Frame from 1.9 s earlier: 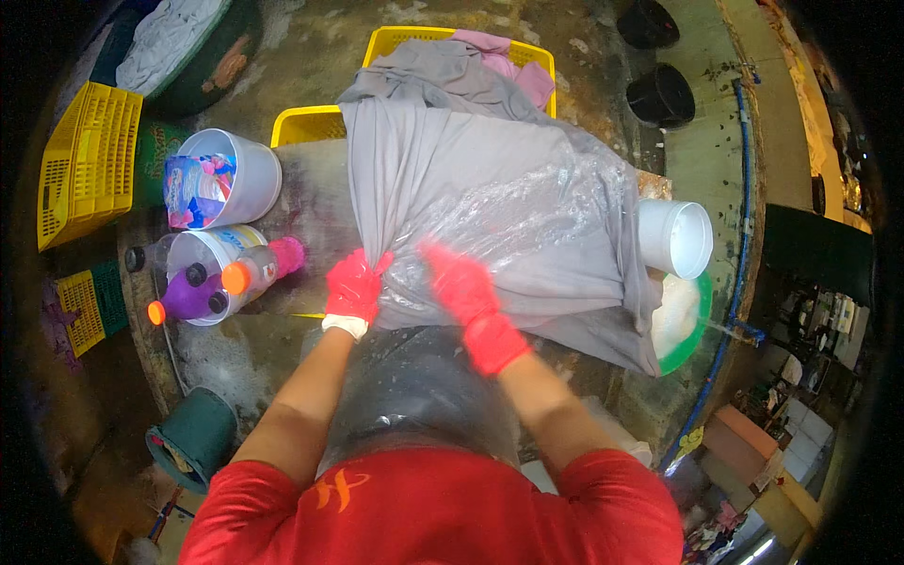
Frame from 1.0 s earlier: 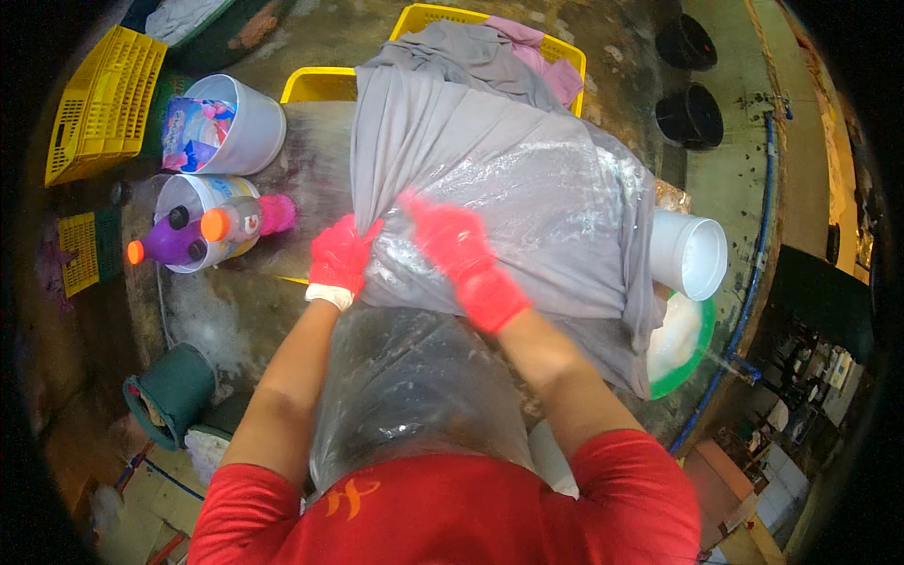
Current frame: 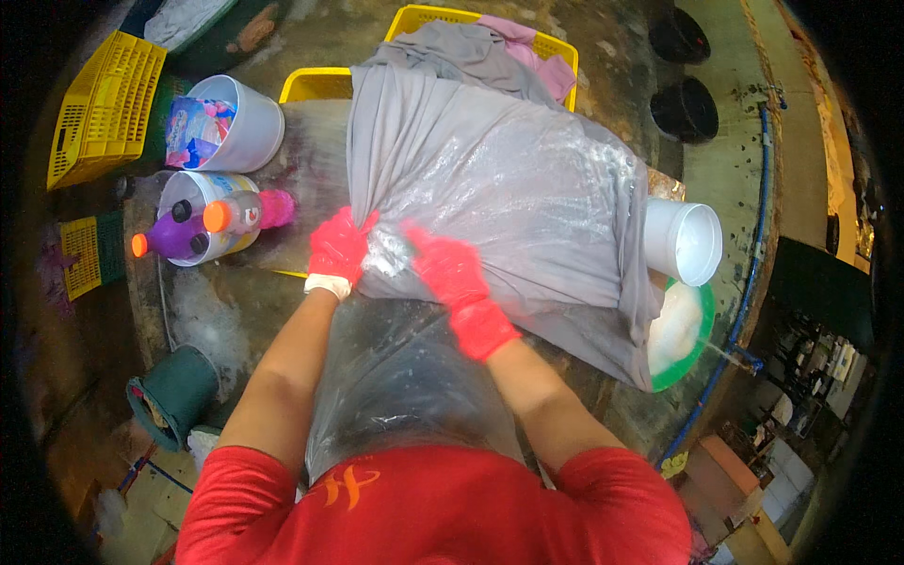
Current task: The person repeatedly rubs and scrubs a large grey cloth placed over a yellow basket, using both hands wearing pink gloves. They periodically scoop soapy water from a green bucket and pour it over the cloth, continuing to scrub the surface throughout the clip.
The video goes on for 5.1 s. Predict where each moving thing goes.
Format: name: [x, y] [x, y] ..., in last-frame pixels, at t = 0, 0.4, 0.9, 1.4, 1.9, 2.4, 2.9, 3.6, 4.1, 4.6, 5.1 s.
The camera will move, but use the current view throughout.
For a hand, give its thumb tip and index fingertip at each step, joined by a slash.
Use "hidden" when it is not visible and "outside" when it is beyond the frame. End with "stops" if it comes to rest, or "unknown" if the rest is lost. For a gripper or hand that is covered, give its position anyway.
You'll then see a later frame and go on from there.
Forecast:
large grey cloth: [494, 191] [492, 189] [491, 188] [484, 184] [483, 186] [502, 194] [467, 207] [511, 208] [509, 196] [554, 208] [547, 211]
green scrubbing pad: [408, 244] hidden hidden hidden hidden [606, 250] [629, 297] [520, 264] stops
small white plastic bucket: [684, 242] [684, 242] [684, 242] [684, 242] [684, 242] [684, 242] [684, 242] [684, 242] [682, 238] [692, 325] [644, 322]
left hand: [377, 220]/[350, 218] [379, 222]/[355, 218] [377, 221]/[357, 220] [381, 222]/[365, 218] [361, 241]/[383, 208] [376, 208]/[349, 211] [286, 259]/[282, 234] [405, 253]/[384, 216] [538, 291]/[545, 249] [552, 225]/[551, 192] [548, 227]/[548, 193]
right hand: [453, 241]/[448, 208] [511, 207]/[521, 179] [579, 245]/[588, 227] [505, 149]/[503, 123] [467, 172]/[462, 145] [580, 242]/[601, 219] [643, 263]/[652, 257] [599, 248]/[621, 226] [655, 243]/[661, 242] [687, 318]/[691, 315] [646, 316]/[646, 319]

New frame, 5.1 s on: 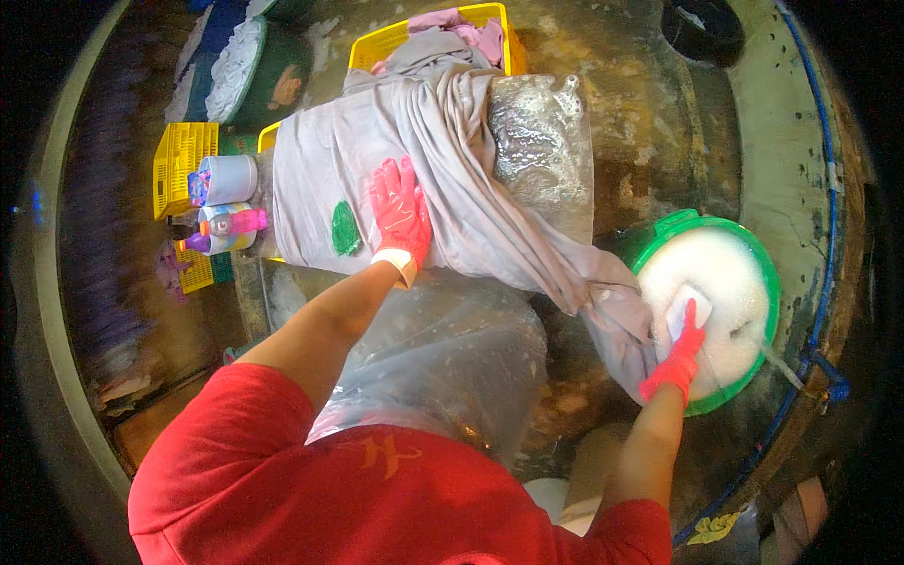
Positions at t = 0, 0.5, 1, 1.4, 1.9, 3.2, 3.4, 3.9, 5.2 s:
large grey cloth: [417, 177] [408, 173] [384, 172] [378, 173] [372, 175] [415, 172] [395, 186] [337, 191] [373, 181]
green scrubbing pad: [345, 229] [345, 229] [345, 229] hidden hidden hidden hidden [555, 234] hidden
small white plastic bucket: [688, 314] [689, 327] [481, 343] [379, 319] [472, 121] [508, 107] stops
left hand: [418, 192]/[404, 160] [429, 187]/[415, 157] [450, 207]/[461, 174] [382, 204]/[373, 167] [393, 177]/[367, 152] [326, 189]/[346, 177] [312, 217]/[328, 212] [249, 290]/[258, 270] [299, 216]/[309, 188]
right hand: [687, 305]/[697, 310] [699, 327]/[712, 332] [503, 376]/[499, 373] [401, 345]/[412, 296] [509, 166]/[496, 164] [381, 223]/[385, 213] [486, 223]/[496, 215] [527, 197]/[551, 189] [417, 194]/[426, 174]

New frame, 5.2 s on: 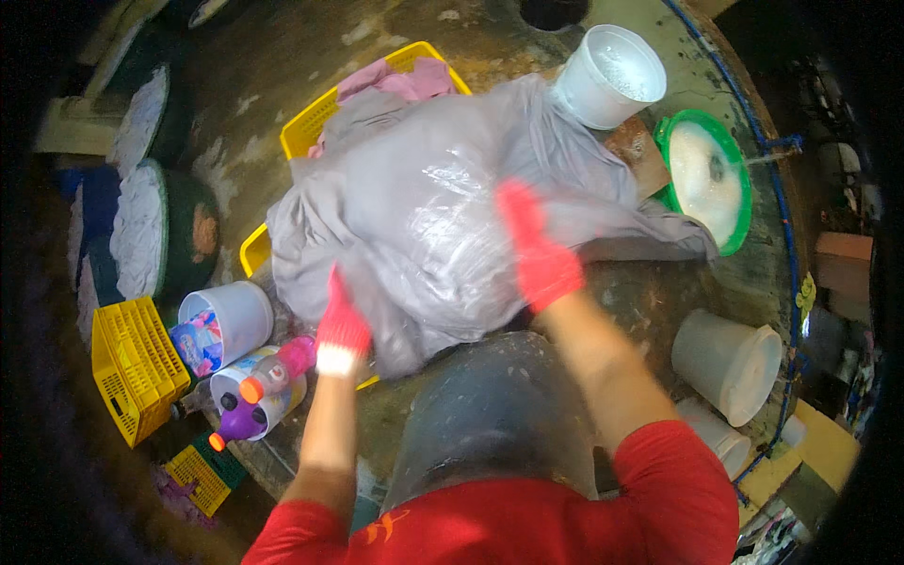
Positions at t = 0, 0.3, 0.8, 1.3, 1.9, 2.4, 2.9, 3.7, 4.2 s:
large grey cloth: [445, 219] [453, 215] [431, 233] [419, 237] [542, 209] [460, 222] [438, 232] [450, 229] [438, 232]
green scrubbing pad: hidden hidden hidden [507, 172] [872, 309] hidden hidden hidden hidden
left hand: [363, 314]/[357, 274] [390, 310]/[378, 291] [370, 354]/[341, 369] [373, 346]/[346, 355] [409, 322]/[374, 328] [366, 342]/[338, 352] [370, 347]/[342, 356] stops
right hand: [498, 207]/[494, 187] [529, 239]/[527, 227] [414, 226]/[413, 220] [483, 186]/[496, 162] [847, 287]/[854, 286] [383, 344]/[380, 329] [400, 302]/[380, 281] [547, 215]/[550, 192] [509, 213]/[499, 185]

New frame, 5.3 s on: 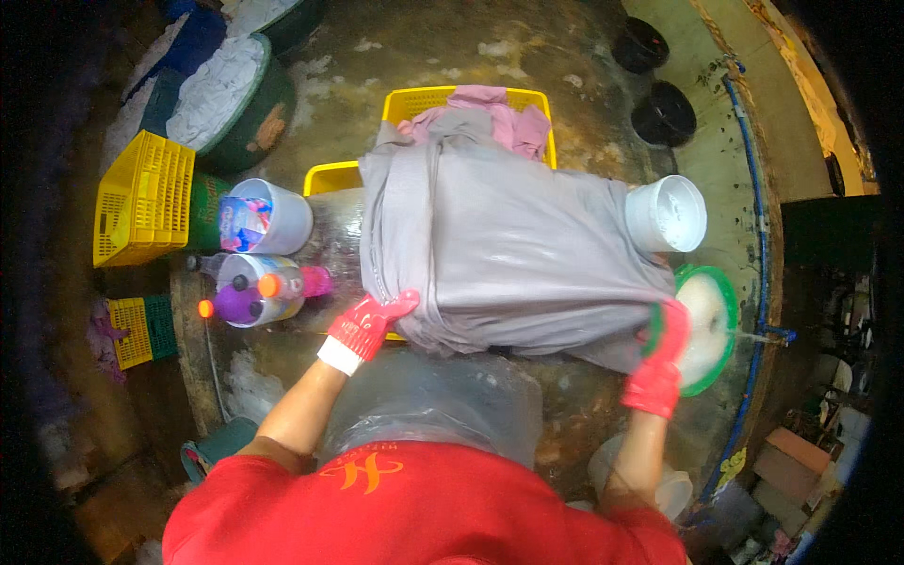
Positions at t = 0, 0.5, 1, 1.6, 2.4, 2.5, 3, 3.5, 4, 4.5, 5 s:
large grey cloth: [501, 247] [524, 251] [513, 241] [479, 251] [484, 241] [482, 239] [481, 240] [484, 245] [482, 248] [499, 254] [498, 251]
green scrubbing pad: [654, 328] [700, 218] [697, 216] [558, 242] [491, 262] [479, 291] [513, 281] [520, 269] [517, 258] hidden hidden
left hand: [400, 308]/[394, 298] [432, 228]/[379, 229] [391, 274]/[383, 269] [372, 294]/[353, 296] [372, 300]/[358, 298] [369, 303]/[355, 299] [371, 304]/[356, 298] [373, 300]/[357, 298] [370, 296]/[356, 297] [367, 296]/[354, 300] [362, 294]/[349, 297]
right hand: [636, 311]/[637, 301] [694, 222]/[696, 198] [694, 201]/[681, 181] [540, 259]/[549, 239] [487, 260]/[499, 240] [476, 278]/[489, 256] [508, 264]/[516, 248] [515, 253]/[522, 235] [512, 250]/[520, 231] [423, 241]/[423, 224] [461, 241]/[467, 225]

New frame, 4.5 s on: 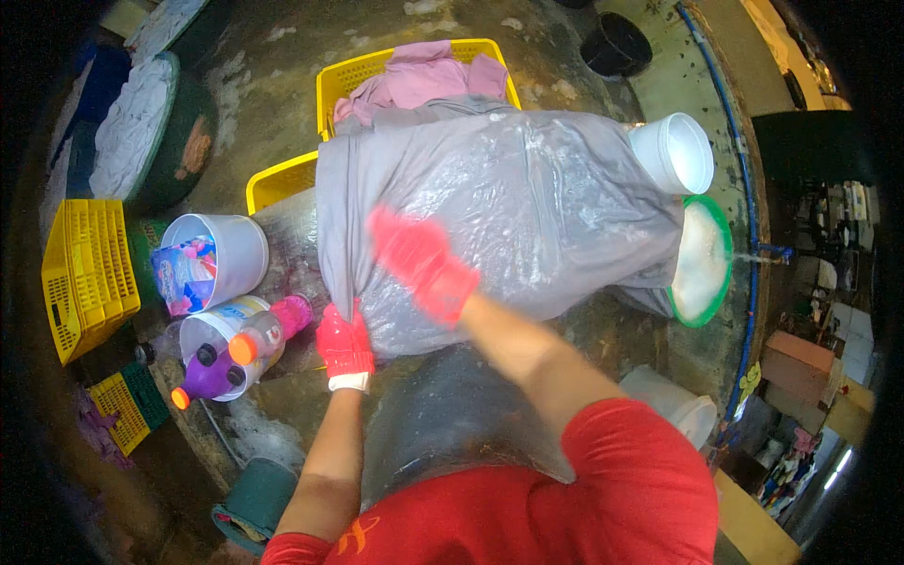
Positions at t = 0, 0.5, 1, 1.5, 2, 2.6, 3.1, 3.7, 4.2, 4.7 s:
large grey cloth: [494, 223] [492, 222] [478, 221] [493, 227] [489, 224] [502, 214] [476, 219] [486, 209] [483, 218] [472, 231]
left hand: [356, 308]/[342, 315] [350, 307]/[334, 313] [343, 303]/[326, 313] [364, 317]/[359, 312] [360, 362]/[347, 342] [370, 276]/[366, 246] [376, 386]/[368, 359] [366, 229]/[317, 223] [377, 373]/[373, 372] [367, 309]/[309, 289]
right hand: [404, 229]/[399, 208] [452, 219]/[453, 198] [483, 247]/[479, 219] [593, 254]/[600, 230] [698, 266]/[713, 233] [442, 290]/[427, 262] [383, 325]/[367, 307] [374, 320]/[350, 296] [402, 290]/[399, 271] [466, 209]/[467, 187]

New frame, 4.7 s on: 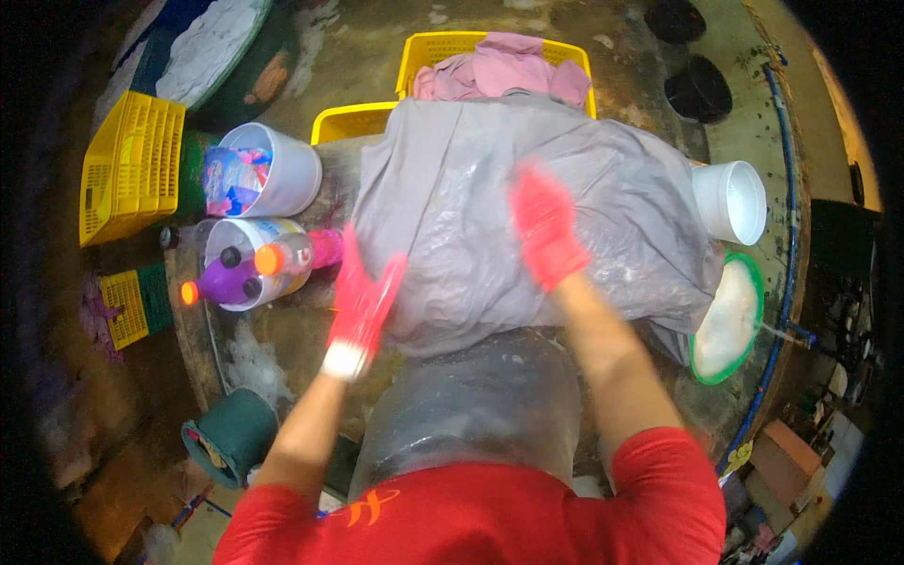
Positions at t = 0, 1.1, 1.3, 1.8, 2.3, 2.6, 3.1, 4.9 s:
large grey cloth: [525, 223] [515, 229] [533, 216] [594, 221] [558, 214] [541, 223] [530, 226] [533, 229]
green scrubbing pad: hidden [693, 271] [767, 276] [736, 266] [702, 255] [682, 249] hidden hidden
left hand: [404, 261]/[354, 226] [390, 396]/[370, 381] [392, 340]/[363, 307] [487, 212]/[465, 188] [375, 259]/[359, 250] [375, 263]/[359, 255] [307, 357]/[305, 336] [389, 293]/[351, 285]
right hand: [527, 197]/[534, 177] [701, 265]/[712, 251] [774, 261]/[787, 254] [718, 204]/[718, 187] [414, 261]/[415, 233] [623, 233]/[638, 213] [594, 195]/[603, 177] [540, 204]/[551, 184]

